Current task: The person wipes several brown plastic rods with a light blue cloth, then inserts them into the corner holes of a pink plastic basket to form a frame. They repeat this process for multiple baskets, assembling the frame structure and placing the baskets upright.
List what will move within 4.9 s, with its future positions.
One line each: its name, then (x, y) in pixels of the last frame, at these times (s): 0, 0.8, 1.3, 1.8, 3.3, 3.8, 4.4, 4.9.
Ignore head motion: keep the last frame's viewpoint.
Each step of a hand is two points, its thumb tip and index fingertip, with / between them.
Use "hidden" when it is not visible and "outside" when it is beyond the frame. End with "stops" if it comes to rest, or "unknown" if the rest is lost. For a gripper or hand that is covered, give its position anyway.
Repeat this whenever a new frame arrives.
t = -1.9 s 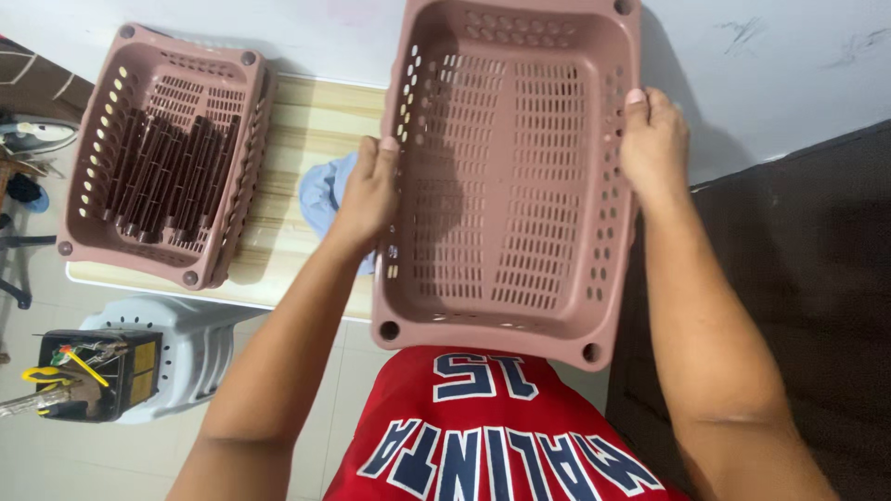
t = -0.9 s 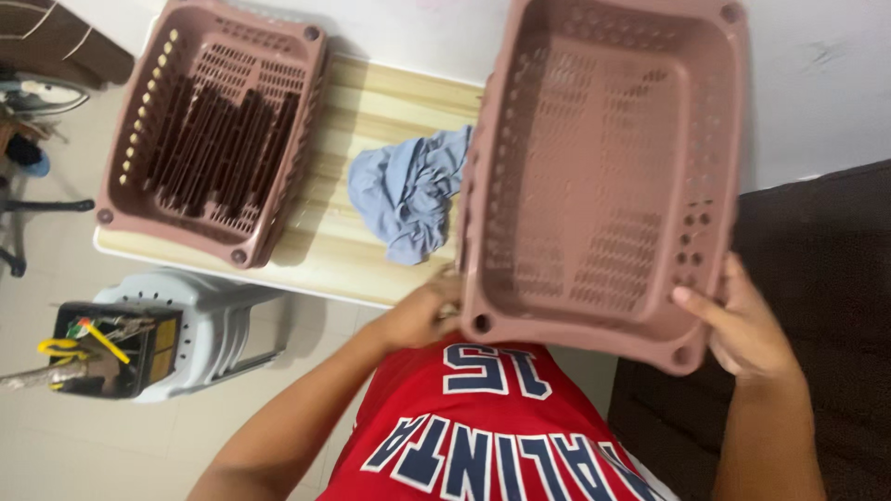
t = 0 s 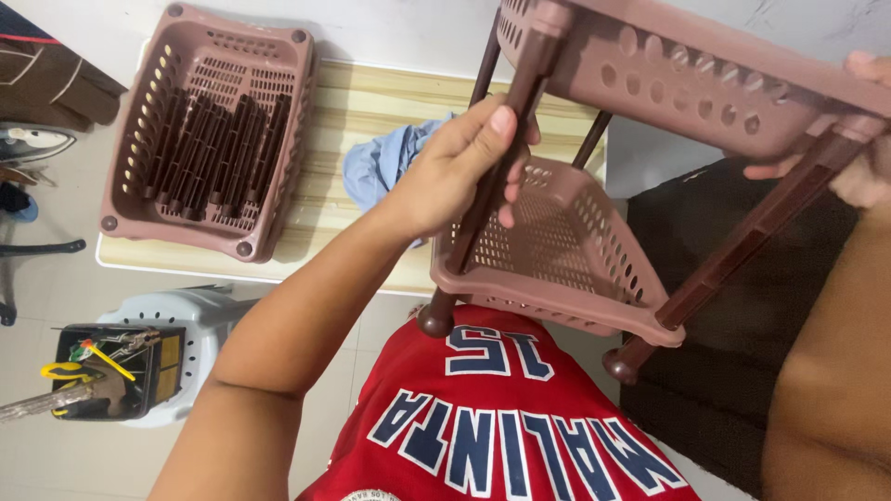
pink two-tier basket rack with brown legs: (626, 174) (648, 170) (672, 183) (669, 185) (629, 211) (574, 181) (504, 142) (490, 139)
left hand: (506, 113)/(534, 143) (538, 116)/(559, 144) (710, 92)/(697, 117) (804, 178)/(772, 171) (477, 52)/(473, 75) (469, 72)/(459, 100) (595, 172)/(542, 131) (575, 225)/(544, 192)
right hand: (794, 83)/(747, 81) (818, 35)/(743, 62) (812, 59)/(776, 95) (821, 94)/(794, 102) (846, 224)/(861, 192) (799, 245)/(793, 194) (723, 74)/(671, 13) (639, 171)/(643, 99)

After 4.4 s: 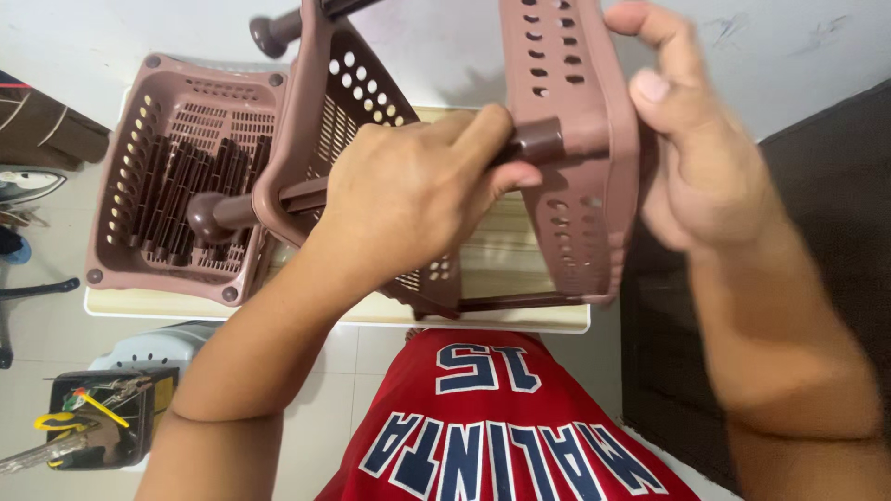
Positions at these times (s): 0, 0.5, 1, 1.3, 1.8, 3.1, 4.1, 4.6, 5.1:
pink two-tier basket rack with brown legs: (452, 153) (451, 150) (453, 142) (442, 148) (452, 172) (457, 180) (458, 202) (466, 205) (492, 217)
left hand: (540, 179)/(488, 142) (537, 230)/(505, 200) (527, 268)/(504, 241) (535, 277)/(504, 251) (140, 185)/(194, 152) (175, 62)/(231, 79) outside/(314, 45) (241, 38)/(309, 66) (301, 149)/(358, 158)
right hand: (651, 79)/(605, 22) (599, 174)/(603, 104) (579, 220)/(601, 141) (568, 227)/(588, 144) (588, 244)/(578, 166) (618, 213)/(594, 195) (601, 54)/(562, 73) (657, 35)/(606, 56) (700, 87)/(635, 111)

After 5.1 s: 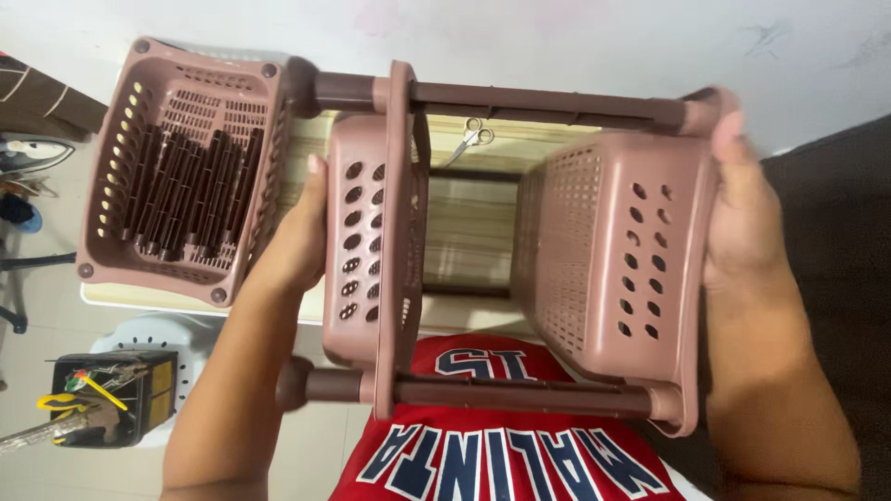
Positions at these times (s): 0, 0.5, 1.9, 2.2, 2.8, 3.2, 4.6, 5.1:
pink two-tier basket rack with brown legs: (508, 244) (480, 225) (439, 199) (447, 213) (492, 219) (492, 218) (628, 204) (597, 188)
left hand: (310, 162)/(370, 168) (262, 225)/(315, 182) (246, 243)/(268, 158) (212, 242)/(257, 143) (245, 216)/(322, 256) (255, 239)/(320, 282) (460, 303)/(468, 239) (463, 283)/(475, 242)
right hand: (751, 121)/(672, 139) (792, 155)/(676, 153) (564, 347)/(542, 312) (618, 329)/(582, 304) (691, 204)/(632, 167) (675, 217)/(618, 177) (517, 299)/(542, 284) (474, 262)/(502, 236)

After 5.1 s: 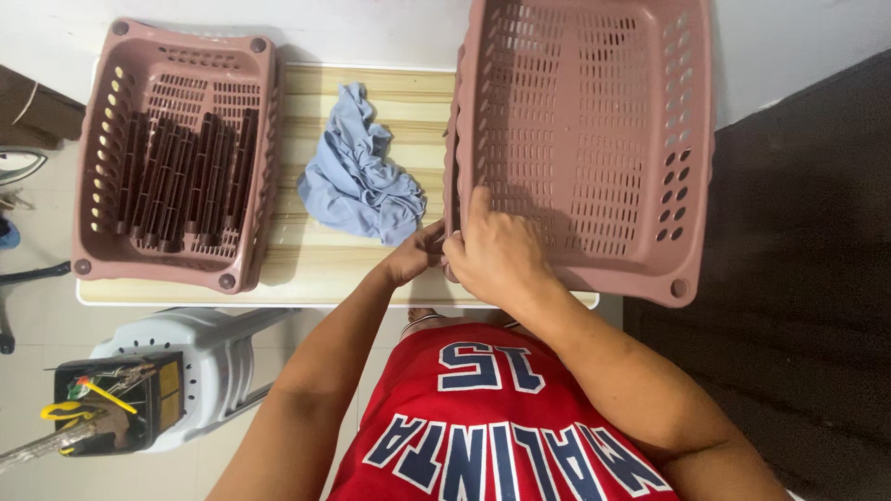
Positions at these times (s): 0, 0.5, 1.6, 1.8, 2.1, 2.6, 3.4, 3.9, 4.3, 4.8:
pink two-tier basket rack with brown legs: (578, 150) (571, 147) (206, 174) stops
light blue cloth: (358, 174) (358, 174) (358, 174) (358, 174) (366, 186) (383, 192) (468, 238) (370, 237) (325, 211) (358, 156)
brown plastic rod: hidden hidden hidden hidden (207, 188) (209, 185) (91, 121) (188, 164) (230, 139) (228, 205)
left hand: (450, 260)/(459, 219) (445, 262)/(451, 218) (274, 301)/(271, 279) (217, 281)/(213, 260) (208, 254)/(201, 239) (216, 232)/(214, 221) (135, 209)/(129, 198) (210, 246)/(183, 218) (248, 256)/(226, 217) (259, 276)/(238, 263)
right hand: (458, 232)/(485, 204) (447, 230)/(474, 210) (336, 320)/(331, 311) (289, 315)/(292, 298) (323, 238)/(330, 226) (353, 231)/(362, 223) (331, 220)/(286, 179) (280, 212)/(251, 192) (277, 207)/(269, 177) (325, 102)/(308, 99)

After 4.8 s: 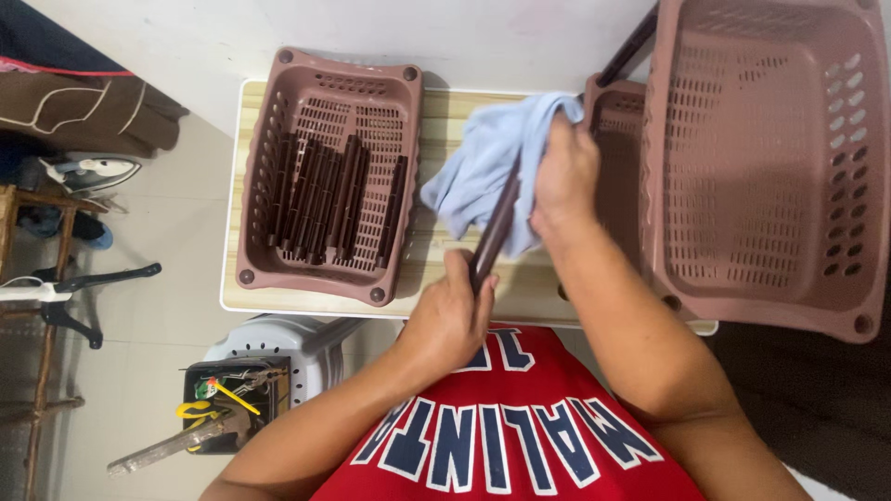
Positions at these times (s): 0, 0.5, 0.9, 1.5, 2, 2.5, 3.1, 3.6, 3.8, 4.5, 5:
light blue cloth: (490, 167) (452, 194) (475, 216) (439, 293) (440, 296) (447, 280) (462, 198) (477, 211) (473, 223) (463, 236) (455, 227)
brown plastic rod: (504, 209) (501, 134) (483, 141) (410, 207) (405, 189) (403, 202) (471, 128) (446, 149) (402, 132) (428, 111) (391, 104)
left hand: (492, 276)/(469, 264) (478, 246)/(455, 222) (450, 187)/(434, 171) (377, 90)/(383, 148) (376, 75)/(380, 127) (375, 101)/(385, 158) (451, 244)/(440, 216) (465, 252)/(442, 216) (445, 229)/(431, 219) (466, 210)/(447, 199) (443, 194)/(429, 193)
right hand: (555, 116)/(532, 112) (491, 175)/(477, 169) (482, 205)/(480, 184) (465, 264)/(437, 239) (461, 277)/(454, 248) (455, 264)/(446, 238) (487, 192)/(491, 153) (493, 185)/(489, 141) (510, 171)/(493, 156) (481, 194)/(477, 186) (523, 202)/(510, 191)

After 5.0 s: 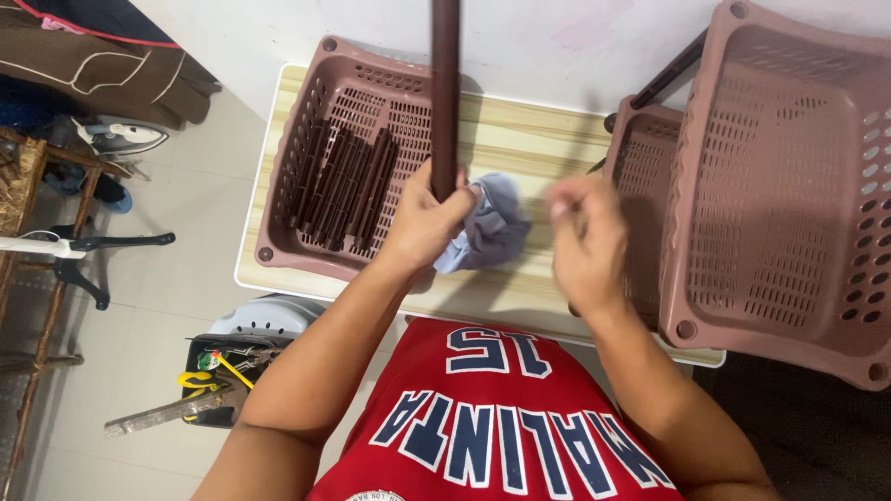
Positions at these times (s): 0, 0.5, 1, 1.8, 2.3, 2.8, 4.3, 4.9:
light blue cloth: (484, 225) (473, 229) (509, 250) (533, 222) (525, 224) (518, 212) (517, 199) (511, 190)
brown plastic rod: (445, 95) (569, 160) (483, 115) (536, 153) (541, 179) (523, 185) (533, 192) (554, 164)
left hand: (478, 192)/(464, 188) (526, 281)/(524, 265) (496, 234)/(487, 225) (511, 253)/(516, 249) (521, 274)/(532, 259) (511, 273)/(511, 243) (488, 271)/(487, 287) (500, 239)/(501, 275)
right hand: (555, 211)/(545, 198) (562, 188)/(543, 191) (536, 255)/(524, 262) (520, 214)/(518, 191) (531, 211)/(536, 190) (518, 202)/(527, 178) (574, 151)/(560, 158) (589, 129)/(570, 138)

